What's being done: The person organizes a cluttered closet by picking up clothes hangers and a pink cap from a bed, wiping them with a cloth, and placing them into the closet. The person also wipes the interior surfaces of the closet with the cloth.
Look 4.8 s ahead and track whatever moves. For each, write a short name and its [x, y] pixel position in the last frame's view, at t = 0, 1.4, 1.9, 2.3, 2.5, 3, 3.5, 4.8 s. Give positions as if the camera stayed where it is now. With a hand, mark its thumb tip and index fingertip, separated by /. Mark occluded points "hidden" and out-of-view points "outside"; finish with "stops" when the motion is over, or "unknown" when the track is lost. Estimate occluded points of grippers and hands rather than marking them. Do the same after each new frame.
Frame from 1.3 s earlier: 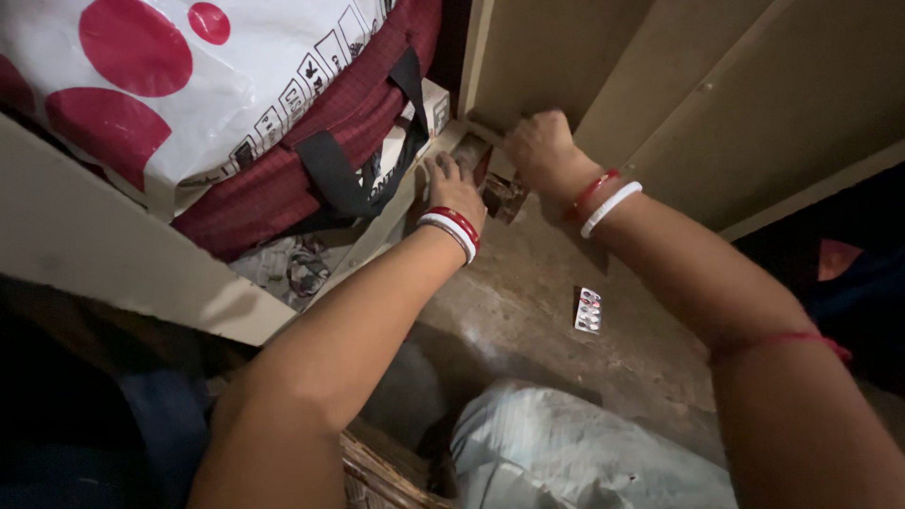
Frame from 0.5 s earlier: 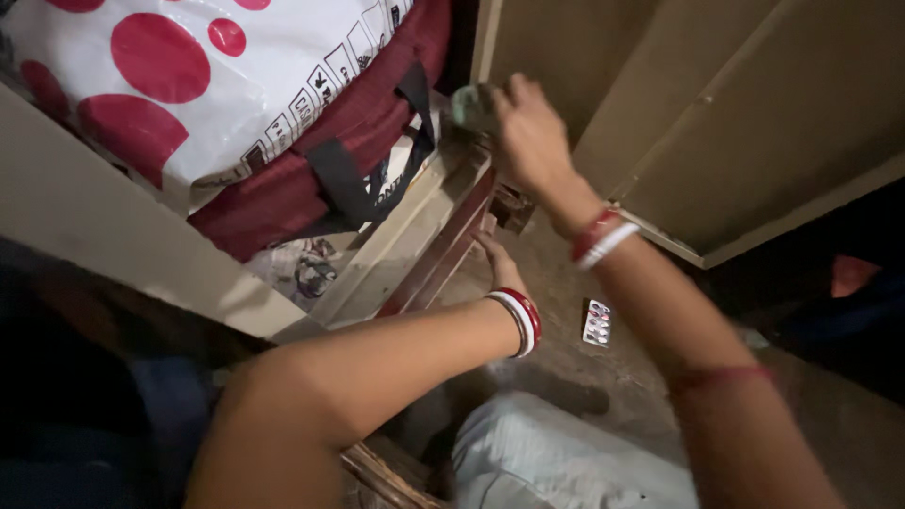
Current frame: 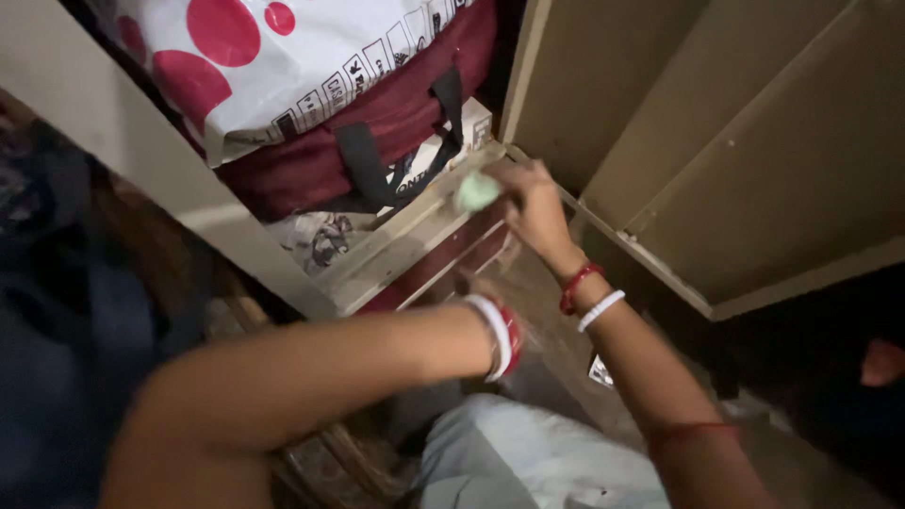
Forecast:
pale green cloth: [477, 191] [348, 271] [337, 305] [338, 313] [427, 252] [413, 274] [479, 247] [345, 318]
left hand: [506, 369]/[497, 331] [405, 371]/[339, 349] [375, 406]/[293, 388] [381, 399]/[310, 374] [425, 385]/[365, 336] [427, 373]/[369, 325] [431, 370]/[382, 317] [402, 366]/[339, 370]
right hand: [514, 205]/[487, 173] [350, 313]/[311, 289] [375, 329]/[335, 311] [357, 351]/[317, 335] [436, 286]/[410, 271] [434, 306]/[402, 291] [502, 256]/[478, 240] [377, 304]/[350, 296]

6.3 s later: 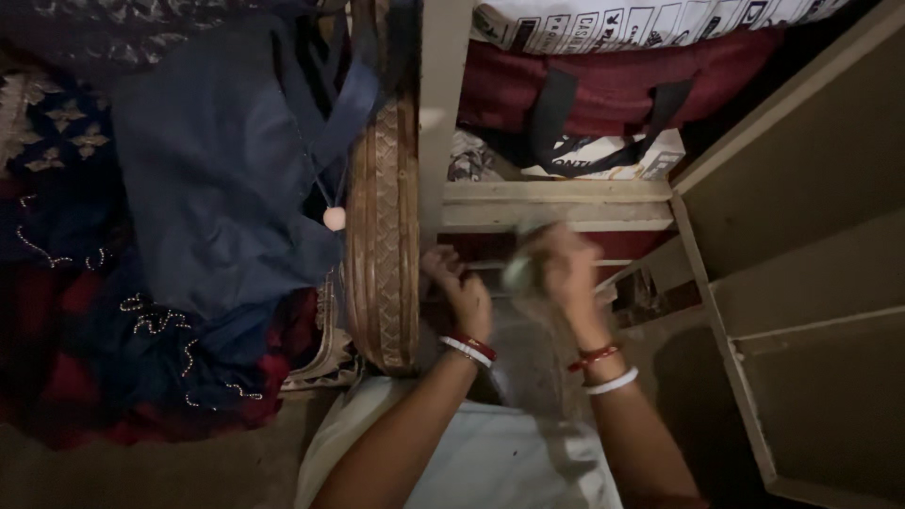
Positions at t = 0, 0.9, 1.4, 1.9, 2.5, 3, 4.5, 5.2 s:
pale green cloth: [525, 266] [625, 211] [621, 208] [646, 152] [579, 108] [622, 55] outside outside
left hand: [471, 276]/[446, 245] [544, 287]/[536, 210] [546, 290]/[537, 211] [548, 294]/[543, 215] [506, 299]/[518, 234] [523, 297]/[531, 252] outside unknown
right hand: [552, 242]/[532, 238] [633, 261]/[633, 206] [624, 248]/[623, 208] [658, 182]/[663, 151] [608, 99]/[596, 94] [657, 36]/[645, 20] outside outside

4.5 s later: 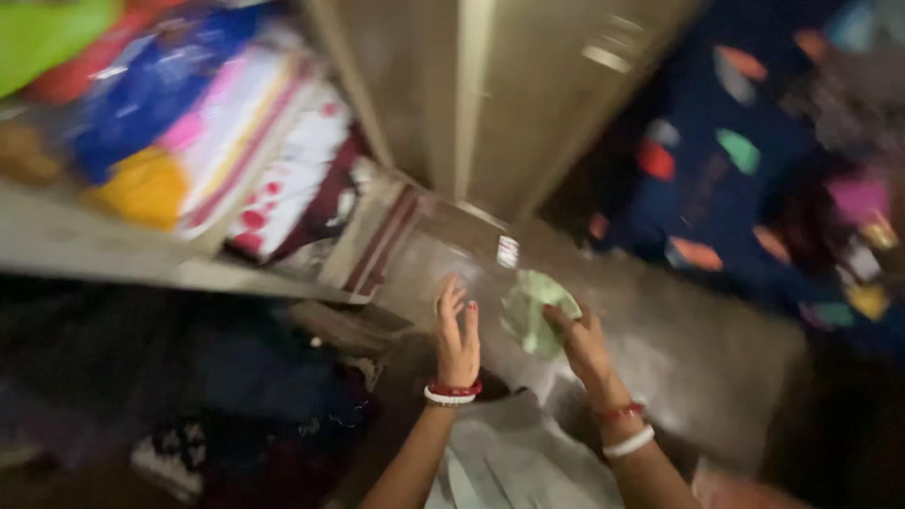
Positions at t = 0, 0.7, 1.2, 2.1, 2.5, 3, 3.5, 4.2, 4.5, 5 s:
pale green cloth: [537, 311] outside outside hidden hidden hidden hidden hidden hidden hidden
white shopping bag with red dots: [293, 177] [293, 177] [293, 177] [293, 177] [293, 177] [293, 177] [314, 182] [339, 133] [336, 156] [340, 176]
left hand: [474, 306]/[455, 278] outside/[730, 478] outside [582, 411]/[582, 355] [385, 282]/[357, 262] [331, 200]/[314, 183] [323, 181]/[314, 171] [342, 150]/[305, 126] [309, 167]/[303, 162] [303, 208]/[306, 204]
right hand: [551, 311]/[547, 302] outside outside [575, 364]/[526, 335] [458, 252]/[430, 237] [362, 121]/[356, 109] [317, 116]/[322, 97] [341, 207]/[336, 192] [389, 166]/[388, 159] [372, 165]/[374, 152]

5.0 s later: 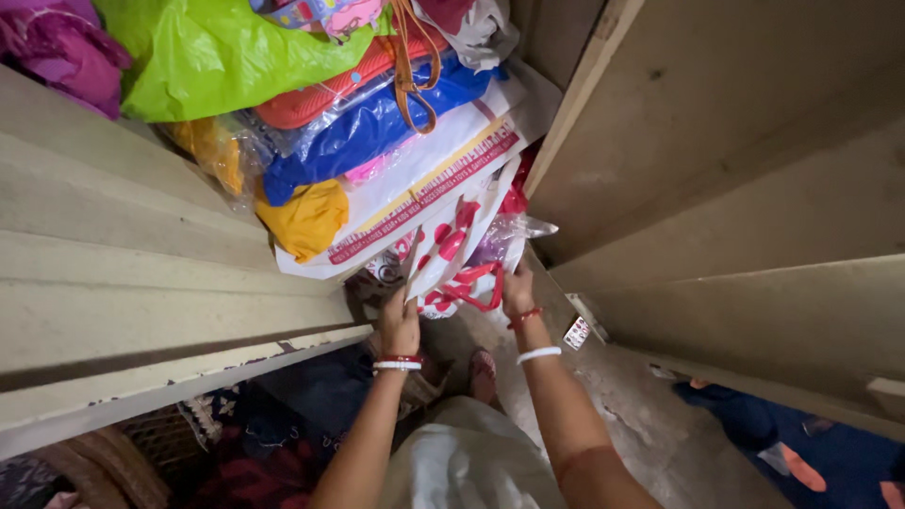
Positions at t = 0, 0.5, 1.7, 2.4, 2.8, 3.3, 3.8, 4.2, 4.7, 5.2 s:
white shopping bag with red dots: [455, 254] [447, 263] [467, 273] [479, 313] [534, 357] outside outside outside outside outside
left hand: [411, 294]/[414, 286] [399, 296]/[384, 279] [407, 280]/[406, 266] [464, 346]/[477, 324] [538, 374]/[560, 351] [554, 495]/[572, 482] outside outside [862, 436]/[864, 432] outside
right hand: [495, 262]/[501, 246] [480, 313]/[479, 300] [511, 318]/[514, 302] [485, 386]/[484, 383] [554, 424]/[550, 420] outside outside outside outside outside

